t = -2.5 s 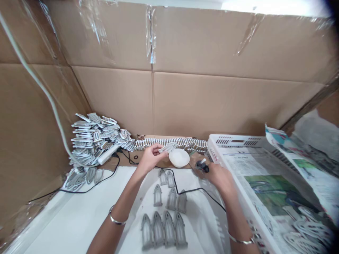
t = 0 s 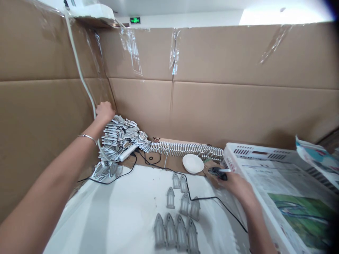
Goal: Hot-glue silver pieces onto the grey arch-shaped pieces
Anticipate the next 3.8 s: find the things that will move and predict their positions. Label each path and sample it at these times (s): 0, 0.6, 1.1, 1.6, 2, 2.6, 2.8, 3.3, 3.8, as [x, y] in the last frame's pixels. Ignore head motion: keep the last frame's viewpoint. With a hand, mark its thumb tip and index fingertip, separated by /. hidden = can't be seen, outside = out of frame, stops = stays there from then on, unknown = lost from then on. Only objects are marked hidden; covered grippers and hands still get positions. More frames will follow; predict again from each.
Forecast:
black and orange hot glue gun: [218, 173] [222, 170] [210, 167] [207, 171] [206, 171] [221, 174] [220, 166] [209, 170] [209, 171]
grey arch-shaped piece: [171, 198] [171, 199] [179, 169] [189, 155] [189, 156] [186, 154] [184, 159] [189, 161] [190, 162]
right hand: [217, 177]/[220, 177] [221, 178]/[225, 180] [212, 170]/[213, 176] [211, 172]/[212, 177] [210, 169]/[213, 179] [222, 179]/[226, 181] [216, 169]/[219, 173] [212, 174]/[208, 174] [213, 172]/[213, 178]

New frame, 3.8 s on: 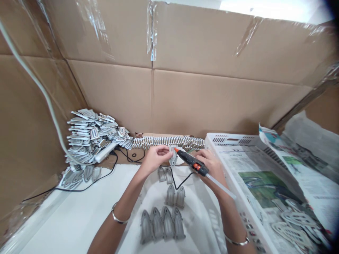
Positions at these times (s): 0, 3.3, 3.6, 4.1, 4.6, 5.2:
black and orange hot glue gun: [192, 162] hidden [198, 155] [190, 159] [189, 161] [203, 164]
grey arch-shaped piece: [162, 174] [162, 175] [163, 169] [172, 147] stops
left hand: [175, 154]/[173, 153] [164, 175]/[158, 175] [165, 170]/[158, 170] [175, 154]/[168, 148] [176, 155]/[169, 150] [171, 151]/[167, 151]

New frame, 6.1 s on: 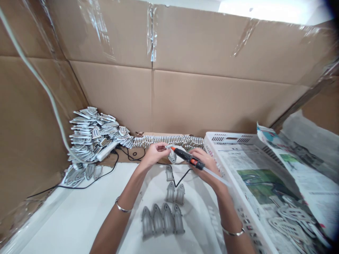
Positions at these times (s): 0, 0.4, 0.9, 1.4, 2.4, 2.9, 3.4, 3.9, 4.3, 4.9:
black and orange hot glue gun: [189, 158] [188, 159] [188, 160] [198, 153] [199, 158] [199, 160] [202, 159] [196, 154] [190, 159] [190, 159]
grey arch-shaped piece: [147, 222] [147, 222] [147, 222] [147, 222] [147, 222] [147, 222] [148, 221] [163, 151] [172, 150] [171, 151]
right hand: [192, 162]/[188, 162] [192, 162]/[189, 163] [192, 161]/[189, 164] [198, 157]/[198, 160] unknown

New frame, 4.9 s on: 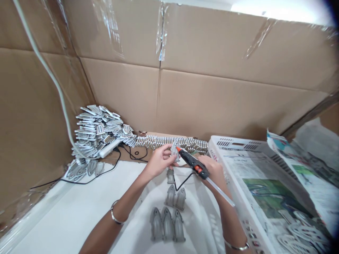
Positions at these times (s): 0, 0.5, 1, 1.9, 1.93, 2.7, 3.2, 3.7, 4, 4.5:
black and orange hot glue gun: [193, 163] [201, 161] [198, 161] [190, 162] [190, 162] [199, 163] [203, 165] [204, 166] [199, 163] [191, 162]
grey arch-shaped piece: [174, 152] [172, 147] [167, 149] [171, 155] [171, 155] [156, 160] [122, 170] stops
grey arch-shaped piece: [171, 176] [171, 176] [171, 176] [171, 176] [171, 176] [171, 176] [171, 176] [171, 175] [163, 176] [174, 151]
left hand: [181, 156]/[177, 148] [176, 152]/[171, 152] [170, 147]/[166, 149] [174, 152]/[174, 152] [174, 152]/[174, 152] [158, 160]/[154, 156] [125, 167]/[123, 164] [173, 177]/[167, 174] [167, 176]/[160, 173] [177, 154]/[170, 148]

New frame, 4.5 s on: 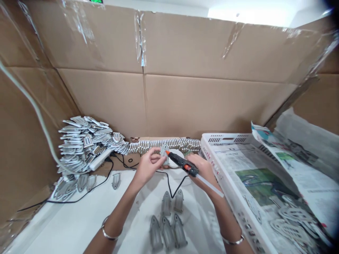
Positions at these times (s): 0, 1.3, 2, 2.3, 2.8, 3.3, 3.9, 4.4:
black and orange hot glue gun: [183, 164] [192, 157] [184, 166] [185, 163] [198, 165] [195, 165] [196, 163] [197, 161]
grey arch-shaped piece: [165, 155] [160, 159] [162, 161] [162, 160] [133, 171] [112, 180] [113, 182] [114, 185]
left hand: [168, 157]/[162, 152] [163, 156]/[159, 157] [164, 158]/[162, 157] [164, 158]/[162, 157] [136, 168]/[133, 166] [116, 178]/[112, 176] [126, 178]/[121, 180] [167, 204]/[161, 202]
right hand: [188, 164]/[187, 169] [191, 161]/[193, 166] [187, 165]/[187, 171] [189, 162]/[191, 169] [198, 169]/[202, 170] [193, 169]/[196, 168] [195, 169]/[198, 168] [195, 165]/[200, 164]

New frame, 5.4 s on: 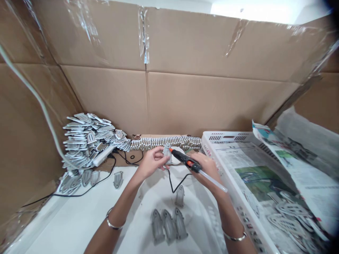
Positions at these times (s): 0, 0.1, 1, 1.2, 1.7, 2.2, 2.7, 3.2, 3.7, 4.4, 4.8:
black and orange hot glue gun: [186, 161] [187, 161] [182, 162] [200, 154] [199, 162] [186, 163] [185, 164] [198, 163] [197, 161] [200, 159] [199, 163]
grey arch-shaped piece: [167, 154] [167, 154] [166, 153] [164, 152] [160, 153] [166, 158] [167, 158] [134, 164] [117, 179] stops
left hand: [172, 157]/[168, 153] [171, 157]/[168, 153] [171, 156]/[168, 153] [169, 156]/[163, 153] [165, 152]/[161, 155] [168, 155]/[166, 157] [169, 155]/[166, 157] [138, 161]/[134, 163] [120, 176]/[114, 176] [181, 202]/[173, 199] [171, 201]/[167, 194]
right hand: [191, 164]/[190, 167] [191, 164]/[191, 168] [188, 159]/[189, 164] [199, 157]/[201, 160] [200, 165]/[203, 167] [191, 165]/[194, 170] [189, 161]/[194, 170] [199, 168]/[203, 167] [197, 167]/[201, 168] [201, 164]/[205, 163] [200, 168]/[203, 167]

